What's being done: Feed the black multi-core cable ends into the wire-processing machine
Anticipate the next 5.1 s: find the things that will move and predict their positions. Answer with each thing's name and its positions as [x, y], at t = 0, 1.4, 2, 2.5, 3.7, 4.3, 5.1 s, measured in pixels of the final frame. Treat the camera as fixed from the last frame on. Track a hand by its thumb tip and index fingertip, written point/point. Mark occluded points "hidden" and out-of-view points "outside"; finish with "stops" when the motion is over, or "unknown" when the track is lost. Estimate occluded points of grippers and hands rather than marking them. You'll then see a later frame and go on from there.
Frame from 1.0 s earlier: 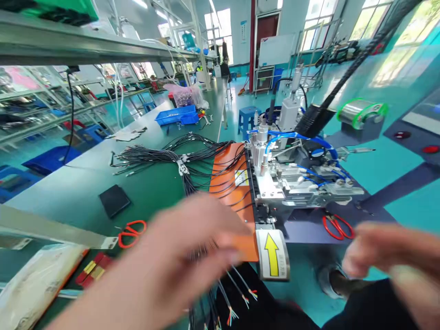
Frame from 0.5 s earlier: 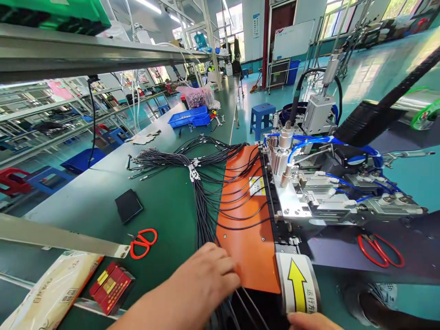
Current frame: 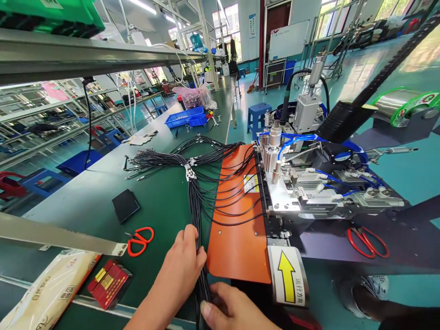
black multi-core cable: hidden hidden [259, 254] [233, 225] stops
left hand: [198, 247]/[198, 243] [202, 245]/[211, 238] [247, 258]/[254, 257] [286, 248]/[287, 251] [283, 246]/[281, 253] [283, 245]/[280, 255] [283, 243]/[286, 248]
right hand: [199, 306]/[203, 300] [237, 306]/[238, 306] [273, 265]/[269, 273] [301, 256]/[299, 239] [300, 243]/[296, 243] [297, 240]/[294, 243] [294, 235]/[293, 244]

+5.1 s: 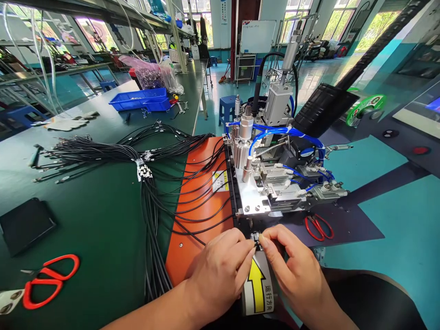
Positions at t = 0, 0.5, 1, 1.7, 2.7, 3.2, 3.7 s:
left hand: [254, 251]/[257, 255] [246, 248]/[260, 240] stops
right hand: [265, 240]/[263, 249] [267, 233]/[260, 236] [266, 230]/[260, 236] [265, 231]/[259, 233] [269, 235]/[263, 233] [269, 234]/[264, 232] [271, 238]/[266, 233]

